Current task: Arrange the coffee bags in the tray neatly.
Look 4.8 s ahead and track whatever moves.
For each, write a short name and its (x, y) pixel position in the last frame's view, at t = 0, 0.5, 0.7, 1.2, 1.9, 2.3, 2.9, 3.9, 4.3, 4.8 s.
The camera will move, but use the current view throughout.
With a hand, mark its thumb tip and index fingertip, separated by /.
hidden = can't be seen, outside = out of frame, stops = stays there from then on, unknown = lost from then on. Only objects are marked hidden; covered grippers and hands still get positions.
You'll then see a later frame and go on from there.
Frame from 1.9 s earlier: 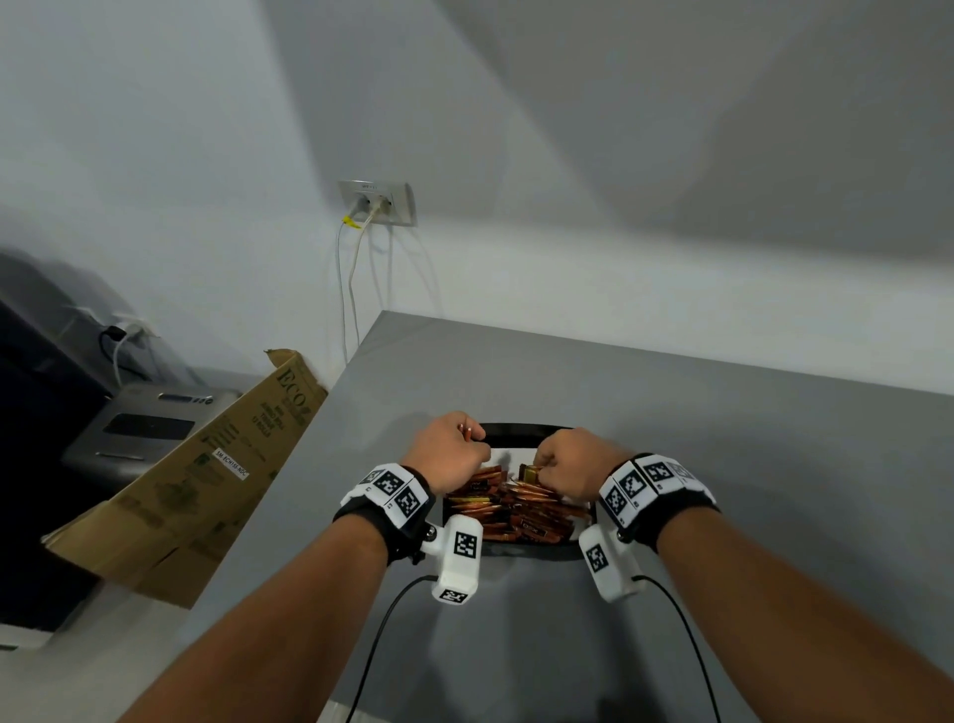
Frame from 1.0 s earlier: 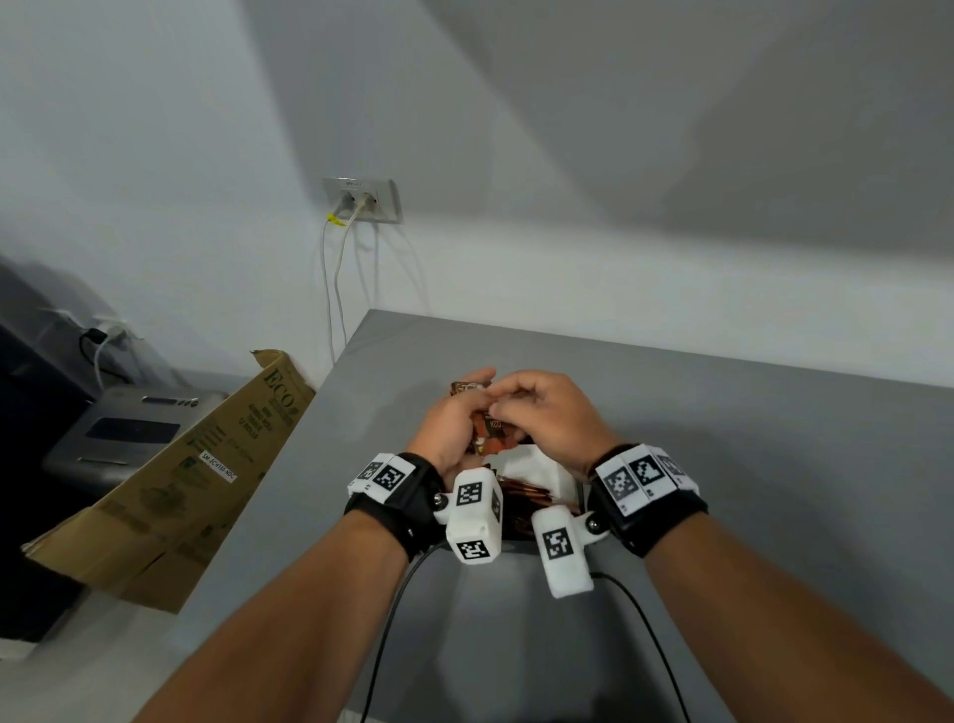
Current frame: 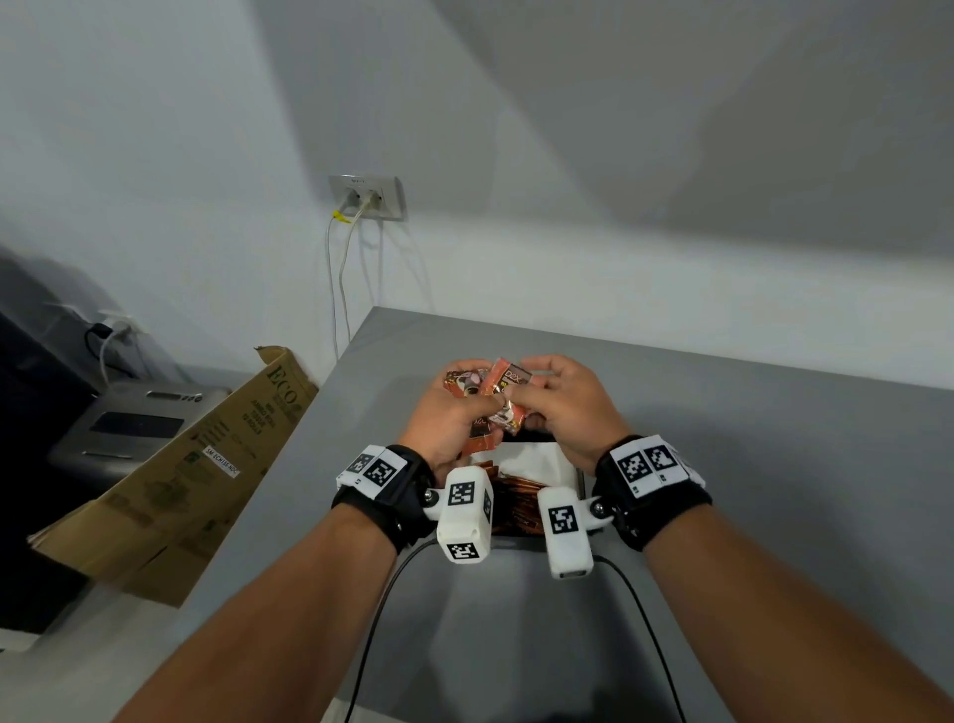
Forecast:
bunch of orange coffee bags: (487, 397) (501, 403) (504, 390) (479, 421) (486, 405) (475, 418) (490, 407) (489, 421) (441, 412) (439, 422)
orange coffee bag: hidden hidden hidden hidden hidden hidden hidden hidden (538, 409) (547, 431)
left hand: (505, 403)/(495, 374) (513, 421)/(500, 395) (491, 406)/(482, 385) (476, 420)/(492, 386) (489, 416)/(480, 395) (474, 410)/(486, 384) (510, 389)/(523, 400) (509, 426)/(495, 370) (458, 403)/(449, 376) (452, 425)/(446, 389)
right hand: (507, 394)/(515, 370) (518, 394)/(509, 380) (534, 391)/(528, 377) (535, 401)/(522, 380) (523, 392)/(509, 372) (530, 393)/(518, 377) (491, 407)/(473, 391) (504, 395)/(493, 369) (563, 395)/(552, 399) (571, 419)/(562, 425)

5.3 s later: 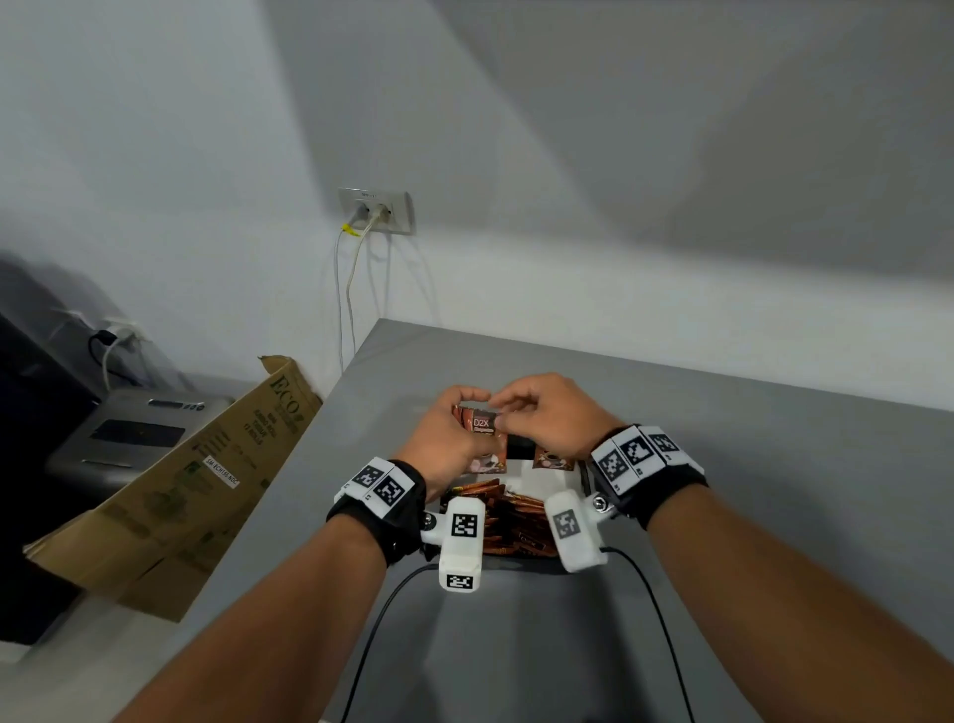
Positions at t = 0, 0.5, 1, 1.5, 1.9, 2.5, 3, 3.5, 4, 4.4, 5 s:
bunch of orange coffee bags: (480, 432) (424, 417) (428, 426) (442, 437) (457, 437) (399, 430) (417, 439) (434, 420) (441, 438) (489, 428) (512, 451)
orange coffee bag: (553, 459) hidden hidden hidden hidden hidden hidden (548, 440) (551, 449) stops
left hand: (501, 454)/(490, 401) (448, 431)/(442, 408) (443, 445)/(449, 423) (456, 466)/(458, 434) (472, 461)/(459, 421) (422, 442)/(414, 423) (437, 439)/(425, 422) (455, 432)/(457, 417) (456, 450)/(456, 430) (497, 445)/(490, 412) (443, 459)/(446, 446)
right hand: (502, 419)/(491, 405) (531, 430)/(515, 435) (537, 433)/(515, 440) (541, 435)/(518, 442) (488, 423)/(476, 415) (494, 433)/(483, 440) (491, 425)/(478, 423) (572, 426)/(561, 430) (579, 446)/(573, 443) (509, 423)/(500, 419) (540, 440)/(528, 445)

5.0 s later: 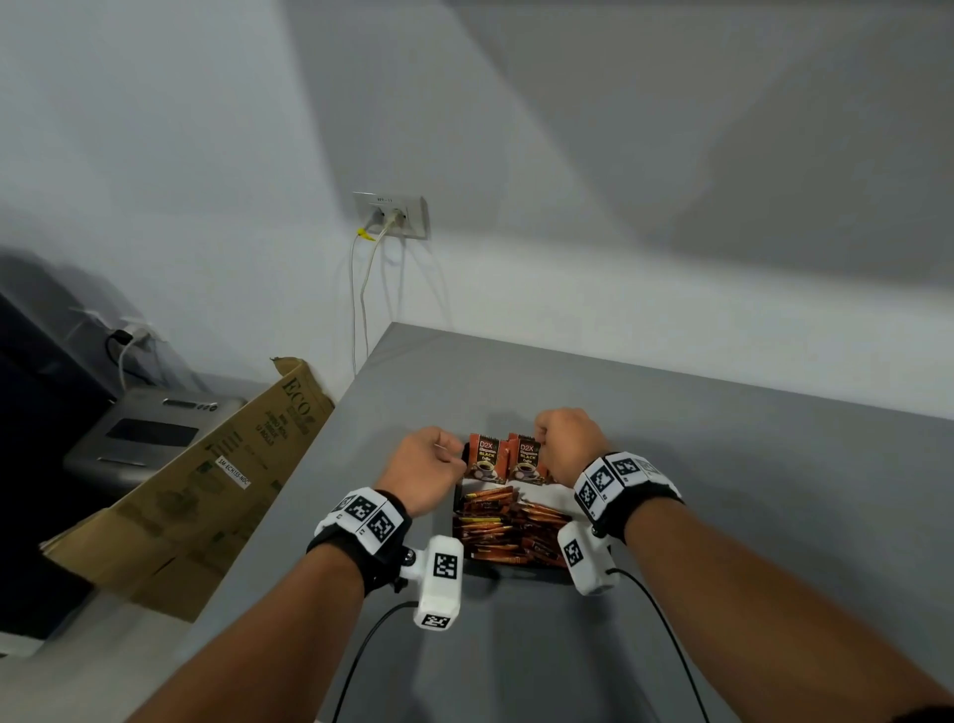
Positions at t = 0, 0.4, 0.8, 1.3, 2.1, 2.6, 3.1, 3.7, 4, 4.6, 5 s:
bunch of orange coffee bags: hidden hidden (485, 483) (486, 477) (491, 437) (493, 425) (492, 428) (495, 430) (551, 423) (548, 407) (554, 411)
left hand: (457, 465)/(460, 452) (476, 511)/(469, 463) (477, 513)/(462, 468) (480, 509)/(468, 469) (495, 444)/(513, 435) (486, 430)/(499, 422) (503, 439)/(490, 412) (466, 405)/(494, 425) (477, 441)/(464, 427) (468, 431)/(477, 414) (479, 437)/(470, 412)
right hand: (555, 447)/(542, 452) (492, 489)/(491, 477) (493, 492)/(483, 475) (500, 478)/(493, 468) (487, 476)/(475, 401) (525, 419)/(519, 405) (502, 429)/(497, 419) (515, 414)/(513, 407) (543, 423)/(539, 407) (550, 401)/(544, 388) (558, 410)/(544, 391)

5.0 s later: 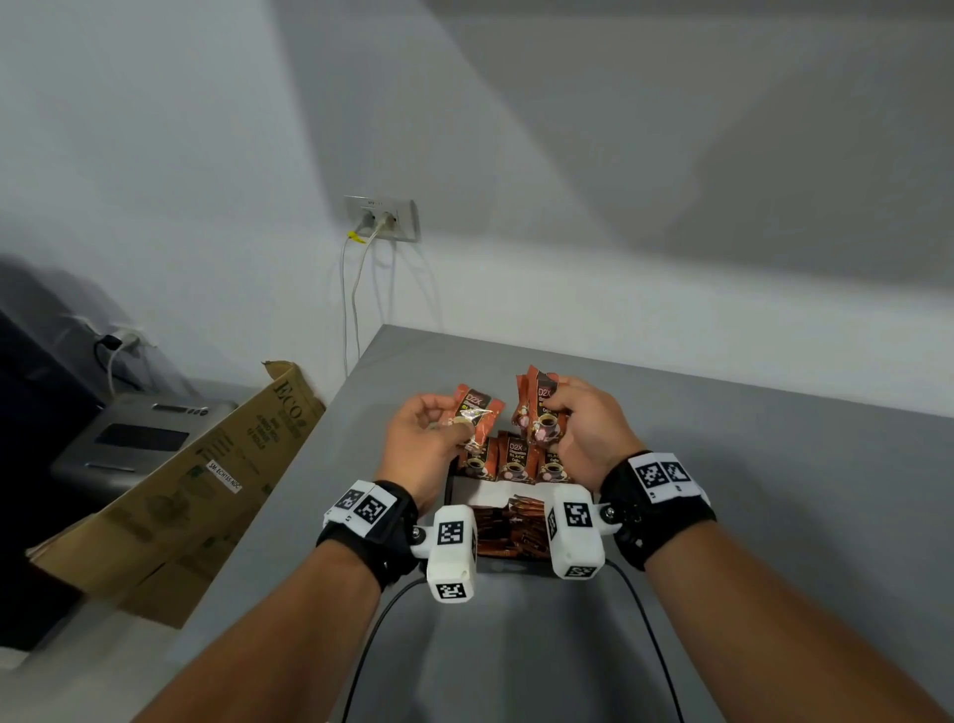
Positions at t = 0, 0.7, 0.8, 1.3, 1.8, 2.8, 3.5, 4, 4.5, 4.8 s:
bunch of orange coffee bags: (541, 407) (489, 425) (493, 429) (483, 424) (473, 418) (464, 449) (413, 438) (419, 448) (472, 437) (474, 426)
orange coffee bag: hidden hidden hidden hidden (513, 422) (518, 458) (518, 458) (518, 458) (518, 458) hidden
left hand: (468, 433)/(459, 409) (495, 424)/(513, 420) (500, 435)/(517, 425) (505, 438)/(500, 395) (523, 433)/(495, 398) (481, 468)/(466, 413) (438, 452)/(425, 423) (429, 460)/(433, 443) (488, 442)/(478, 418) (499, 444)/(483, 422)
right hand: (545, 406)/(531, 388) (481, 476)/(481, 374) (487, 477)/(473, 394) (488, 425)/(487, 378) (532, 414)/(528, 412) (543, 434)/(546, 420) (504, 446)/(492, 450) (501, 443)/(496, 444) (518, 425)/(509, 411) (505, 428)/(504, 415)

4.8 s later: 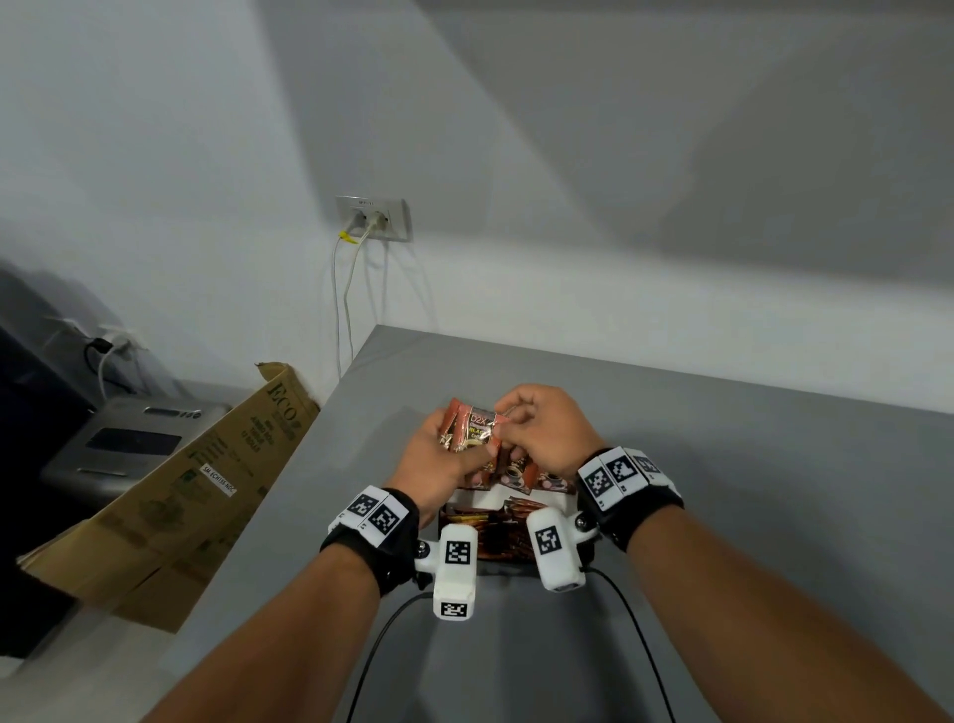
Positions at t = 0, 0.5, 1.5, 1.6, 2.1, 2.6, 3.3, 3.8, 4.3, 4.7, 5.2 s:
bunch of orange coffee bags: (468, 428) (443, 440) (508, 446) (530, 440) (553, 464) (557, 448) (557, 448) hidden hidden hidden hidden
bunch of orange coffee bags: hidden hidden hidden hidden hidden hidden (523, 495) (515, 436) (497, 445) (485, 462) (505, 447)
left hand: (493, 446)/(478, 424) (447, 452)/(457, 433) (503, 467)/(500, 449) (487, 465)/(490, 447) (471, 475)/(472, 462) (493, 505)/(493, 481) (490, 500)/(498, 491) (529, 448)/(515, 434) (512, 440)/(520, 435) (494, 421)/(502, 433) (484, 444)/(495, 436)
right hand: (499, 430)/(498, 417) (540, 462)/(531, 463) (518, 438)/(507, 430) (547, 429)/(535, 427) (582, 454)/(564, 458) (528, 509)/(529, 497) (533, 497)/(524, 481) (526, 447)/(528, 430) (488, 480)/(486, 419) (506, 451)/(510, 445) (523, 441)/(518, 421)

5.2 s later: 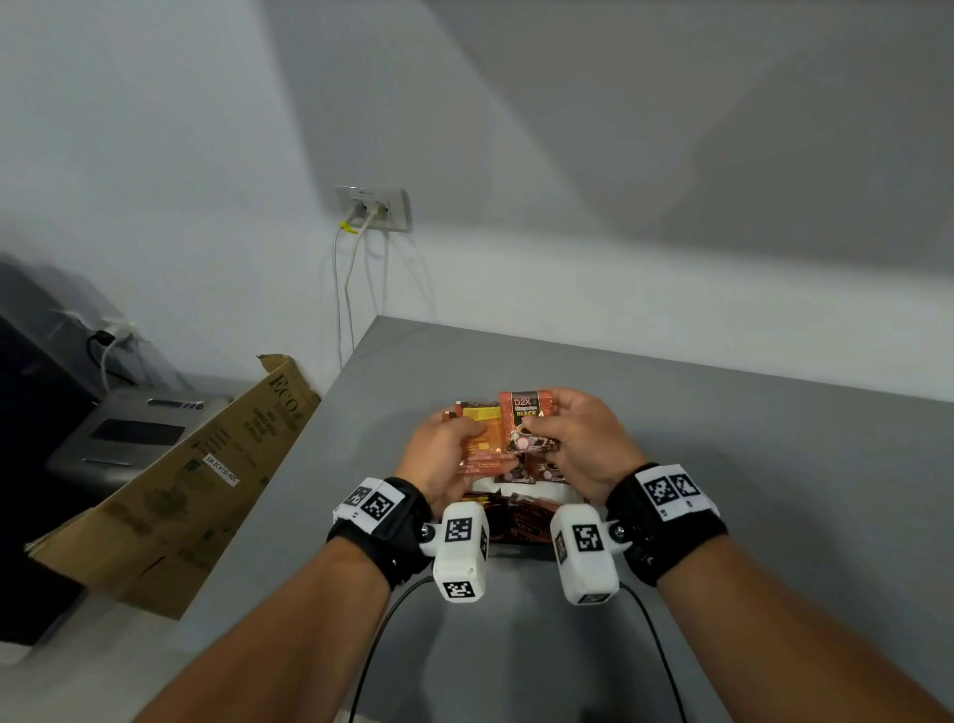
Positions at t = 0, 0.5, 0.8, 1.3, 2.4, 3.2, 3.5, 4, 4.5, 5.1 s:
bunch of orange coffee bags: (504, 431) (472, 421) (497, 420) (487, 428) (494, 433) (466, 437) (473, 445) (452, 423) (418, 439) (478, 423)
orange coffee bag: hidden hidden hidden (546, 407) hidden (559, 451) (558, 449) (550, 436) stops
orange coffee bag: hidden hidden hidden hidden hidden hidden hidden (499, 427) (468, 454) (470, 463)
left hand: (484, 429)/(494, 421) (471, 427)/(473, 411) (493, 431)/(486, 408) (479, 427)/(496, 425) (508, 443)/(504, 402) (481, 439)/(474, 415) (471, 456)/(478, 423) (483, 436)/(475, 411) (428, 442)/(429, 432) (468, 445)/(459, 418)
right hand: (521, 425)/(516, 406) (523, 444)/(500, 430) (521, 430)/(503, 414) (542, 410)/(533, 401) (491, 439)/(483, 393) (577, 456)/(567, 456) (568, 450)/(565, 450) (517, 416)/(506, 410) (499, 441)/(477, 444) (500, 414)/(486, 410)

